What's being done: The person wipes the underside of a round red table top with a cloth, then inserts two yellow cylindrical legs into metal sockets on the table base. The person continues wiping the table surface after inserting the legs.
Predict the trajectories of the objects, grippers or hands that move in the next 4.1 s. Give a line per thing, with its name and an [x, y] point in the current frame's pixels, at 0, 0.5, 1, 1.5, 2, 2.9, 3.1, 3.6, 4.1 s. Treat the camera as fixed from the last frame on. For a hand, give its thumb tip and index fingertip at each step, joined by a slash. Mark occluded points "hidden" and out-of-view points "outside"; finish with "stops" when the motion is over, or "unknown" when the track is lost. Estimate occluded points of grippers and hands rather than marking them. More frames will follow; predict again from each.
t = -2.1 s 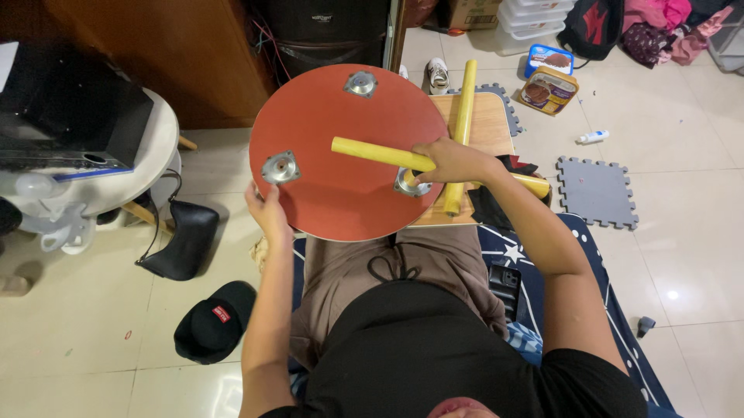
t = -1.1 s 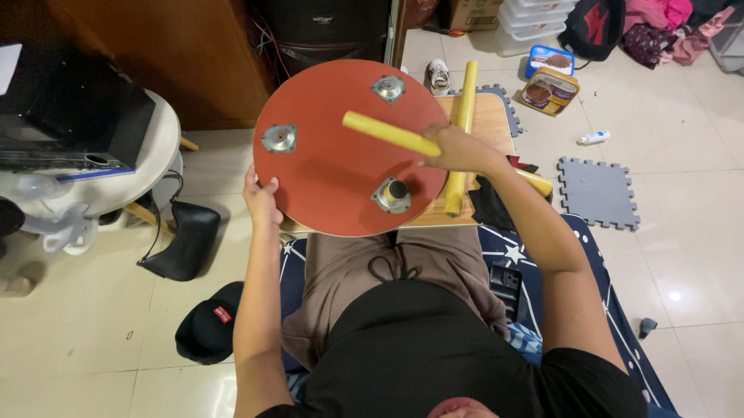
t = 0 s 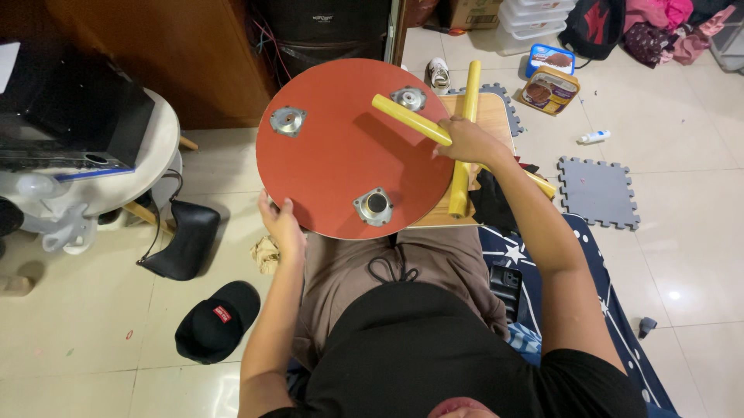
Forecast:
round red table top: [355, 149] [353, 151] [360, 155] stops
yellow cylindrical table leg: [463, 146] [464, 140] [477, 82] [526, 53] [524, 53] [533, 55] [536, 61] [544, 61] [554, 61]
left hand: [287, 200]/[267, 188] [297, 210]/[269, 194] [283, 193]/[265, 169] [279, 179]/[265, 157] [279, 179]/[263, 154] [271, 169]/[260, 145] [271, 161]/[262, 139] [273, 151]/[264, 132] [383, 157]/[380, 125]
right hand: [434, 157]/[440, 130] [441, 148]/[445, 129] [462, 94]/[473, 82] [513, 44]/[526, 16] [507, 51]/[519, 23] [518, 55]/[528, 26] [520, 61]/[528, 35] [529, 63]/[533, 40] [523, 75]/[529, 49]

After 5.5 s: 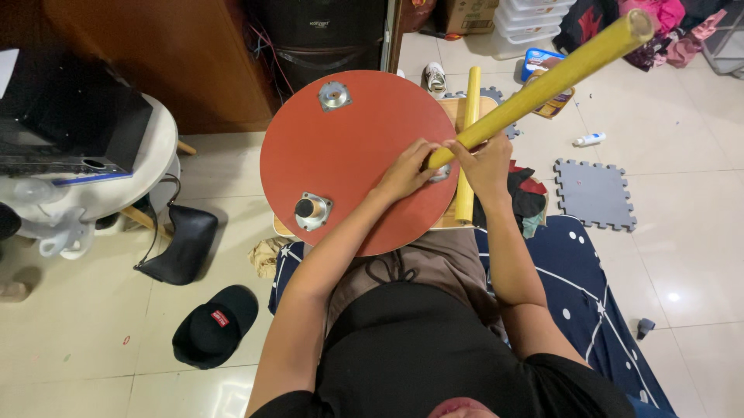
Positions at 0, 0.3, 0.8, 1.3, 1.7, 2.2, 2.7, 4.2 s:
left hand: [438, 173]/[439, 148] [433, 172]/[437, 140] [439, 175]/[440, 145] [432, 171]/[440, 136] [438, 176]/[441, 137] [431, 173]/[438, 130] [436, 175]/[435, 128] [437, 175]/[441, 147]
right hand: [447, 143]/[470, 132] [453, 158]/[467, 116] [439, 147]/[464, 130] [452, 157]/[467, 119] [442, 151]/[465, 137] [451, 160]/[462, 124] [437, 151]/[463, 133] [442, 158]/[456, 133]

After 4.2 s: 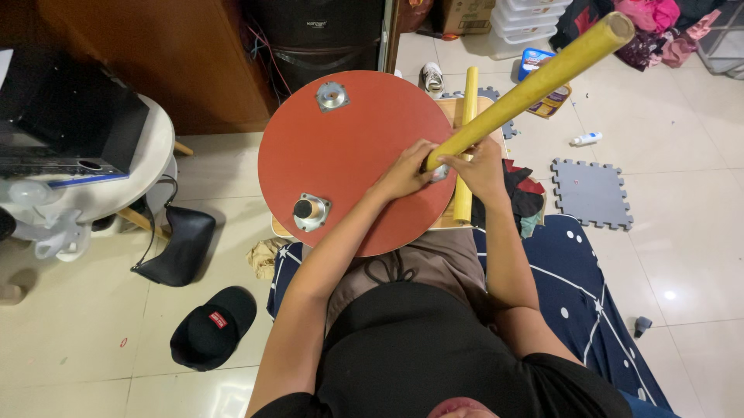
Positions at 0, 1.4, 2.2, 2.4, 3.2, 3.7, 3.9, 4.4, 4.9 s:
yellow cylindrical table leg: [522, 98] [528, 100] [520, 89] [521, 90] [524, 87] [523, 84] [525, 83] [523, 122] [467, 140]
yellow cylindrical table leg: [467, 144] [467, 144] [467, 144] [467, 144] [467, 144] [467, 144] [465, 145] [469, 145] [481, 122]
left hand: [436, 175]/[439, 147] [429, 170]/[440, 136] [436, 170]/[437, 134] [435, 168]/[439, 135] [441, 170]/[440, 137] [457, 159]/[448, 143] [463, 150]/[447, 148] [458, 177]/[454, 170] [438, 202]/[437, 192]
right hand: [440, 157]/[454, 133] [453, 162]/[457, 123] [442, 157]/[459, 113] [456, 153]/[462, 117] [455, 152]/[464, 120] [461, 162]/[475, 140] [460, 154]/[477, 139] [464, 156]/[472, 145] [470, 143]/[479, 131]

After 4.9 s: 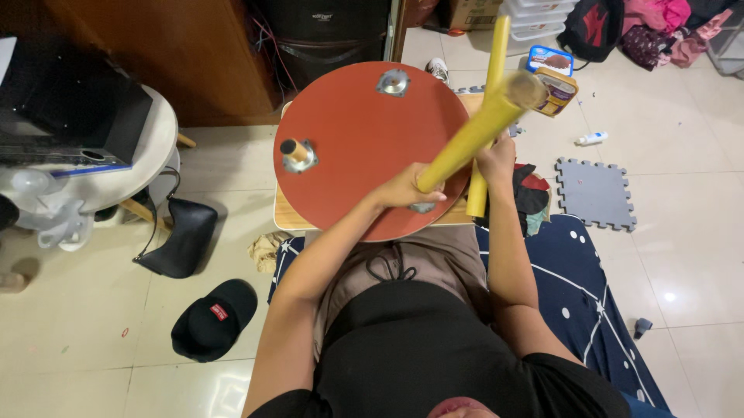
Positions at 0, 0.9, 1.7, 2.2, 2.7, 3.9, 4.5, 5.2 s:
round red table top: [373, 151] [372, 148] [361, 140] [362, 146] [374, 145] [377, 152] stops
yellow cylindrical table leg: [474, 137] [367, 180] [263, 149] [201, 144] [199, 110] [220, 75] stops
yellow cylindrical table leg: [488, 120] [447, 126] [433, 134] [469, 118] [479, 122] [551, 75] [534, 69] [545, 72]
left hand: [443, 200]/[442, 189] [394, 223]/[388, 211] [350, 177]/[338, 179] [323, 185]/[308, 182] [319, 173]/[307, 167] [377, 154]/[374, 142] [455, 165]/[460, 144] [455, 169]/[457, 145]
right hand: [476, 141]/[485, 129] [438, 148]/[448, 139] [424, 156]/[433, 152] [458, 141]/[464, 135] [467, 144]/[474, 140] [513, 93]/[522, 76] [489, 107]/[498, 77] [472, 125]/[502, 100]

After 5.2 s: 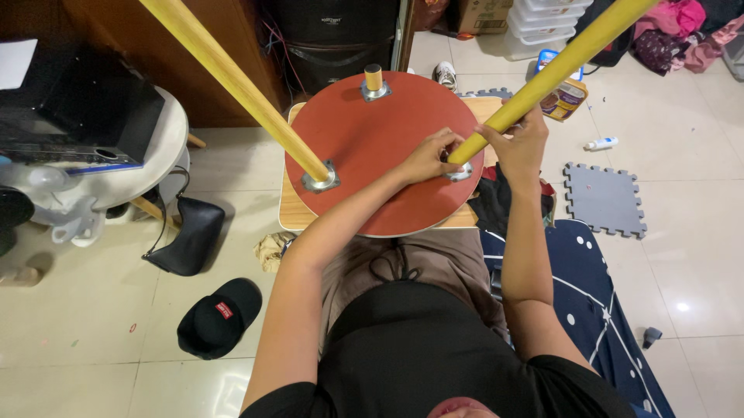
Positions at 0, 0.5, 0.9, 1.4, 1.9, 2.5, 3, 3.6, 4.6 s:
left hand: [461, 172]/[464, 148] [455, 164]/[468, 140] [464, 170]/[468, 139] [454, 167]/[472, 134] [457, 170]/[469, 130] [473, 166]/[469, 126] [457, 168]/[481, 123] [458, 170]/[469, 126] [457, 174]/[472, 124]
right hand: [478, 128]/[509, 103] [490, 133]/[512, 89] [477, 127]/[501, 109] [481, 131]/[500, 99] [474, 131]/[502, 90] [470, 125]/[499, 103] [482, 136]/[499, 95] stops

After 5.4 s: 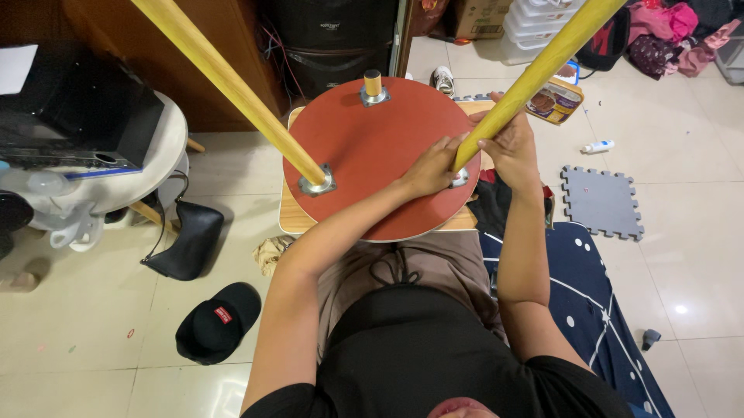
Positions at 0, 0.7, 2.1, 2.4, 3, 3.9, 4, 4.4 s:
yellow cylindrical table leg: [227, 80] [227, 80] [226, 78] [228, 80] [216, 85] [247, 78] stops
black, red and green cloth: [507, 202] [507, 202] [507, 202] [506, 204] [484, 211] [396, 165] [403, 153] [402, 129]
left hand: [457, 176]/[467, 132] [460, 175]/[465, 135] [303, 149]/[242, 142] [321, 152]/[311, 143] [319, 150]/[315, 159] [338, 158]/[329, 165] [341, 169]/[324, 164] [334, 175]/[318, 161]
right hand: [477, 141]/[496, 96] [479, 139]/[497, 103] [482, 176]/[486, 152] [486, 193]/[496, 164] [473, 198]/[454, 177] [379, 184]/[372, 155] [381, 169]/[379, 141] [373, 134]/[378, 108]

